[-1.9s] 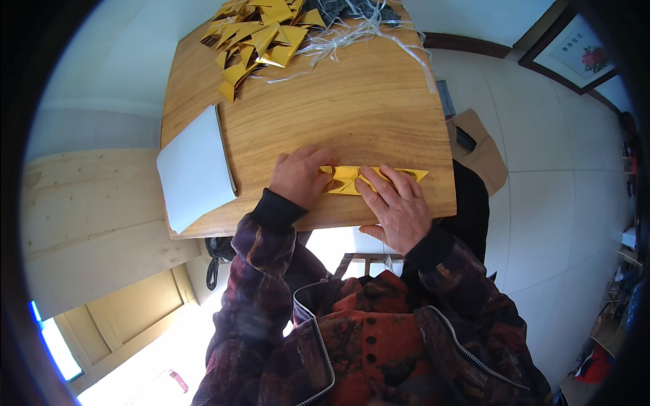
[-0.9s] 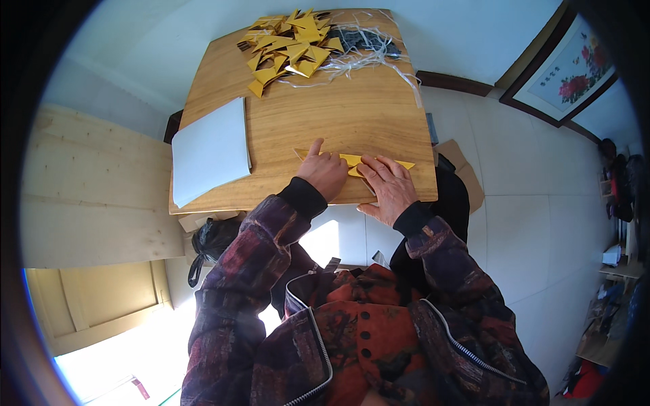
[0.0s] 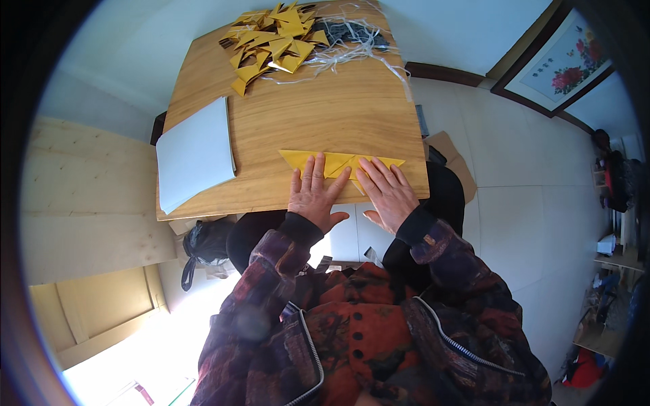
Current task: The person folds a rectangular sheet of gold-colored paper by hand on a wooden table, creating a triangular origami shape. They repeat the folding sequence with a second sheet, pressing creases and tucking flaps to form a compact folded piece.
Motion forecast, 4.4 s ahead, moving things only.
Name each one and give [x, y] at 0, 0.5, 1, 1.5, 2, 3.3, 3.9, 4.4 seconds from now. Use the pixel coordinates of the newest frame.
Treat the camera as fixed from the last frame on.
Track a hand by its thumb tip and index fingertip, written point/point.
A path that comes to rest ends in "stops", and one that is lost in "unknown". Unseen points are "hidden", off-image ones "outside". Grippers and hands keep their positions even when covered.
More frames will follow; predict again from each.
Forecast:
folded gold paper sheet: [341, 164] [340, 162] [340, 163] [334, 165] [338, 166] [342, 177] [341, 179] [348, 169]
left hand: [345, 216]/[347, 169] [345, 212]/[347, 169] [347, 215]/[346, 167] [303, 184]/[286, 157] [323, 188]/[305, 151] [341, 190]/[338, 159] [334, 195]/[343, 167] [342, 184]/[355, 161]
right hand: [367, 213]/[360, 171] [348, 214]/[352, 165] [350, 210]/[354, 161] unknown

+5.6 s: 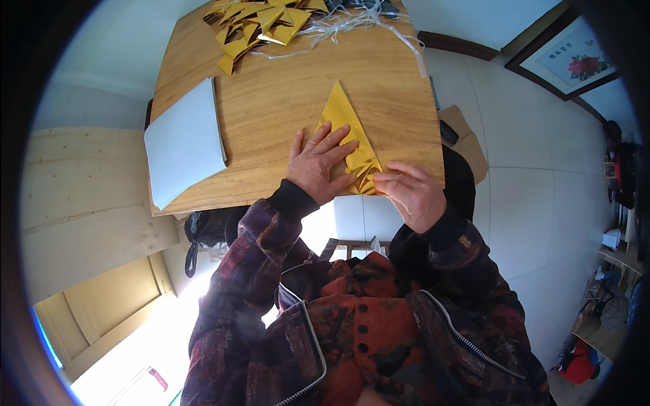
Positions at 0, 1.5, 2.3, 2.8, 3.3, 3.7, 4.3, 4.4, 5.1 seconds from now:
folded gold paper sheet: [350, 147] [345, 134] stops
right hand: [388, 194]/[381, 185] [376, 158]/[381, 160] [377, 171]/[379, 169] [369, 153]/[375, 152] [367, 151]/[375, 152] stops

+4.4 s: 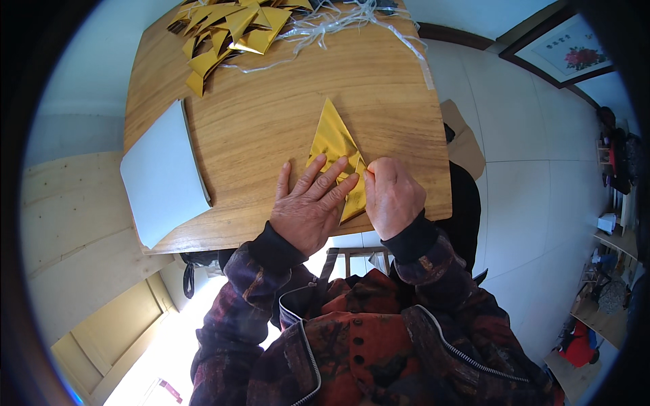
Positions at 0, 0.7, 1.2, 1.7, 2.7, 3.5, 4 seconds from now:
left hand: [334, 206]/[356, 177] [334, 205]/[357, 177] [337, 197]/[355, 173] [337, 192]/[350, 168] stops
right hand: [367, 175]/[373, 172] [366, 175]/[373, 172] [364, 175]/[373, 172] [351, 230]/[351, 189] [355, 231]/[350, 202] [363, 225]/[348, 202] [370, 225]/[353, 206]

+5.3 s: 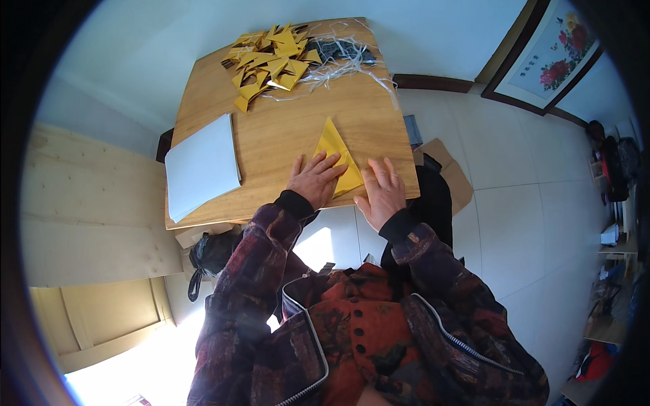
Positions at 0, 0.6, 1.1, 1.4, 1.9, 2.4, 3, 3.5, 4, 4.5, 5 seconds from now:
folded gold paper sheet: [336, 160] [335, 165] [335, 163] [338, 164] [351, 182] [341, 205] [334, 210] [345, 204] [353, 211] [373, 197] [383, 195]
left hand: [334, 180]/[342, 166] [324, 188]/[340, 177] [332, 182]/[339, 173] [326, 188]/[339, 176] [345, 213]/[347, 188] [335, 231]/[347, 205] [335, 215]/[343, 210] [351, 237]/[353, 218] [354, 240]/[353, 217] [344, 228]/[342, 222] [331, 210]/[332, 204]
right hand: [360, 198]/[366, 172] [359, 227]/[361, 207] [349, 208]/[350, 192] [350, 206]/[347, 200] [362, 213]/[365, 209] [365, 230]/[363, 229] [352, 242]/[355, 243] [356, 234]/[359, 236] [362, 226]/[356, 227] [377, 205]/[372, 208] [377, 204]/[376, 197]

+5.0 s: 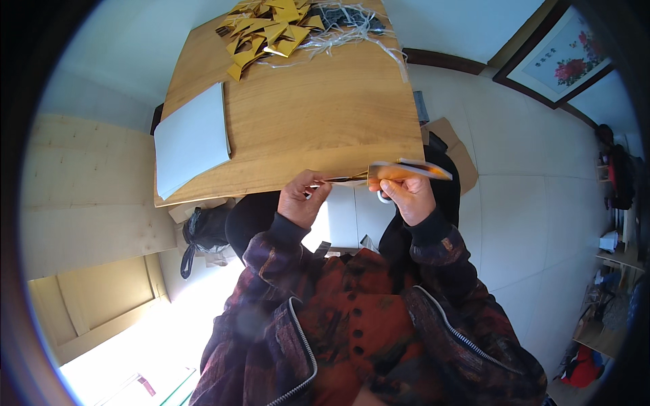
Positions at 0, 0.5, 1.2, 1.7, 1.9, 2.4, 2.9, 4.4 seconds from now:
folded gold paper sheet: [386, 174] [360, 169] [360, 169] [359, 168] [359, 167] [364, 171] [364, 169] [364, 157]
left hand: [328, 187]/[329, 181] [348, 149]/[356, 135] [348, 173]/[360, 136] [349, 170]/[359, 135] [350, 168]/[361, 137] [351, 176]/[364, 146] [353, 182]/[364, 149] [350, 180]/[364, 152]
right hand: [379, 183]/[378, 175] [371, 168]/[369, 156] [383, 183]/[369, 157] [378, 201]/[366, 172] [379, 198]/[369, 173] [382, 196]/[369, 179] [384, 197]/[374, 184] [381, 178]/[386, 177]

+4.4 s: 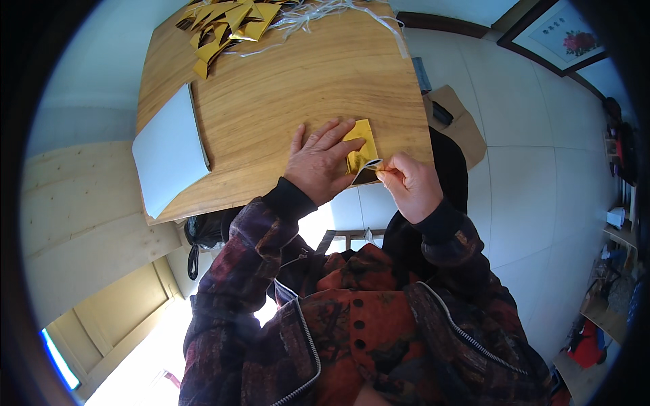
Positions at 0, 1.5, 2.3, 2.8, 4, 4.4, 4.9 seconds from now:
folded gold paper sheet: [361, 150] [357, 156] [359, 153] [358, 151] [356, 151] [361, 151] [374, 167]
left hand: [347, 176]/[360, 143] [343, 168]/[364, 144] [342, 162]/[365, 142] [343, 160]/[366, 139] [341, 160]/[364, 137] [342, 158]/[365, 137] [348, 178]/[366, 155]
right hand: [382, 175]/[387, 173] [377, 162]/[385, 161] [383, 165]/[386, 162] [373, 180]/[372, 161] [367, 195]/[343, 175] [393, 189]/[395, 181] [383, 172]/[373, 179]

